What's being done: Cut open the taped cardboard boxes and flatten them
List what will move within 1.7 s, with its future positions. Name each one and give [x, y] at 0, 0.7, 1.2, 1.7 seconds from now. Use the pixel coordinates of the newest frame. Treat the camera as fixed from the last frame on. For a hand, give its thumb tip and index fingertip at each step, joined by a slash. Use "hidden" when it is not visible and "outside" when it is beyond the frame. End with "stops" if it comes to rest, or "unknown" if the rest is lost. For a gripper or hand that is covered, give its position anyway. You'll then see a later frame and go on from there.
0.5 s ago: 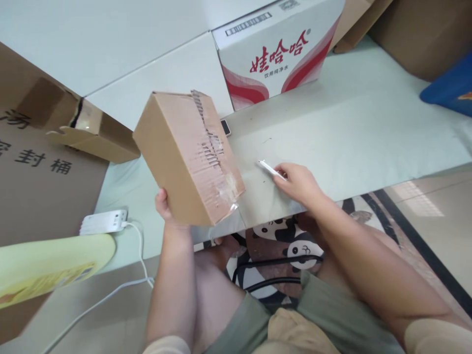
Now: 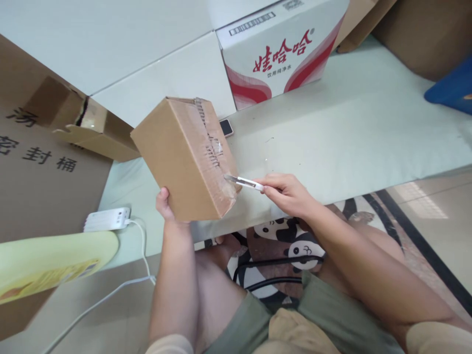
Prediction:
brown taped cardboard box: [186, 159] [198, 160] [194, 158] [218, 154]
white utility knife: [251, 184] [260, 190] [274, 170] [277, 179]
left hand: [163, 187]/[173, 172] [172, 181]/[182, 170] [167, 176]/[183, 169] [210, 196]/[200, 175]
right hand: [263, 188]/[246, 190] [269, 193]/[256, 201] [282, 176]/[272, 174] [265, 186]/[254, 169]

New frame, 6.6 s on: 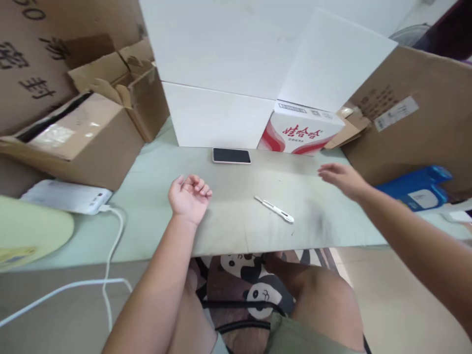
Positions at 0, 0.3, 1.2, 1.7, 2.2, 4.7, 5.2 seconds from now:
brown cardboard box with shiny tape: [83, 143] [83, 143] [158, 177] [239, 242] [241, 222] [237, 191] hidden
left hand: [184, 172]/[193, 183] [165, 180]/[174, 189] [24, 216]/[68, 223] [213, 182]/[215, 180] [199, 187]/[195, 198] [211, 196]/[222, 197] unknown
right hand: [318, 172]/[321, 169] [221, 180]/[215, 175] [192, 198]/[183, 214] [308, 293]/[302, 316] [316, 245]/[327, 263] [298, 232]/[284, 210] [280, 213]/[276, 212]

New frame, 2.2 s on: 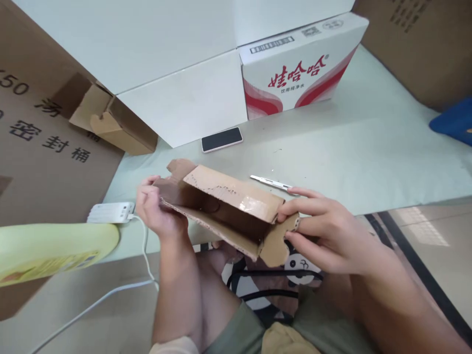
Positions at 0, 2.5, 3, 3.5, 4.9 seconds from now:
brown cardboard box with shiny tape: [221, 211] [220, 179] hidden hidden [184, 163]
white utility knife: [273, 183] [273, 183] [270, 184] [268, 185] [261, 202]
left hand: [154, 193]/[160, 202] [183, 195]/[204, 190] unknown
right hand: [290, 231]/[305, 250] [267, 218]/[250, 194] [281, 189]/[279, 188] [277, 195]/[271, 191] [272, 211]/[254, 204]

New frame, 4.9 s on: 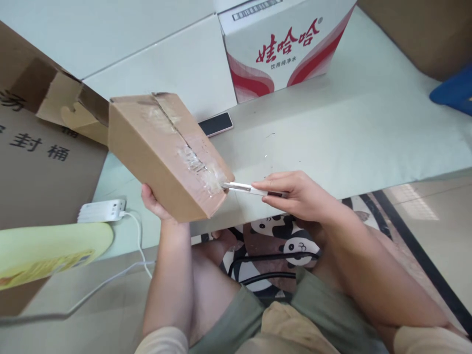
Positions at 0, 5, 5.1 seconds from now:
brown cardboard box with shiny tape: [170, 155] [237, 190] [217, 168]
right hand: [263, 198]/[244, 192] [293, 150]/[283, 163] [300, 156]/[282, 165]

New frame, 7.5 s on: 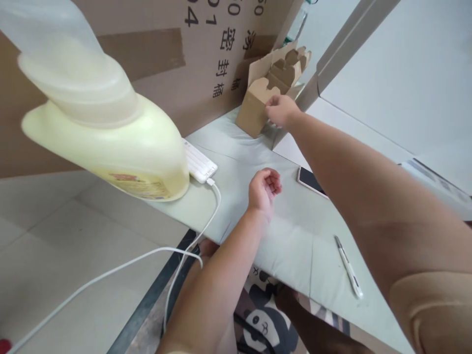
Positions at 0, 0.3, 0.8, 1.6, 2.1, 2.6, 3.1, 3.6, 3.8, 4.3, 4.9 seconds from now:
brown cardboard box with tabbed flaps: [258, 104] [266, 129] [346, 234] [342, 242] [344, 217] [326, 219] [311, 197] [308, 193] [309, 194] [307, 203] [306, 201]
white utility knife: [349, 267] [349, 267] [349, 267] [349, 267] [349, 267] [349, 267] [360, 256] [374, 269] [369, 267] [374, 273] [375, 276]
left hand: [271, 172]/[277, 178] [244, 162]/[248, 168] [348, 199]/[337, 205] [345, 222]/[347, 219] unknown
right hand: [266, 111]/[263, 107] [280, 135]/[277, 134] [375, 260]/[409, 258] [415, 305]/[390, 281] [428, 312]/[382, 269] [422, 320]/[389, 287] [361, 263]/[354, 262] [384, 278]/[355, 270] [375, 273]/[359, 283] [375, 276]/[374, 296] [374, 278]/[376, 296]

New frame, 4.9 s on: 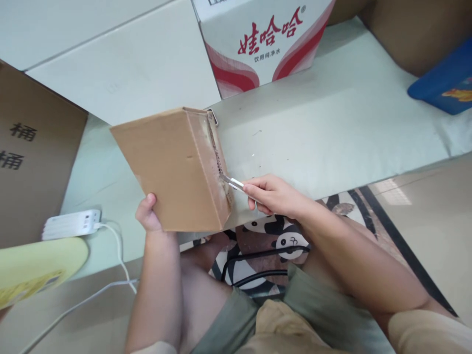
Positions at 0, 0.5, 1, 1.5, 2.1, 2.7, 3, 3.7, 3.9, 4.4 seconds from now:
brown cardboard box with tabbed flaps: [176, 169] [181, 168] [182, 167] [181, 167] [180, 165] [165, 163] [167, 165] [179, 169] [181, 170] [164, 160]
left hand: [153, 193]/[157, 173] [156, 188]/[161, 173] [159, 189]/[165, 179] [156, 189]/[163, 178] [150, 186]/[156, 172] [135, 195]/[147, 175] [140, 195]/[151, 173] [159, 193]/[161, 173] [160, 193]/[161, 179] [139, 189]/[145, 173]
right hand: [241, 188]/[246, 203] [248, 185]/[257, 201] [237, 189]/[246, 205] [242, 188]/[251, 204] [250, 195]/[258, 211] [245, 199]/[227, 198] [243, 199]/[226, 196] [240, 200]/[229, 203] [239, 199]/[226, 200] [249, 199]/[233, 195]

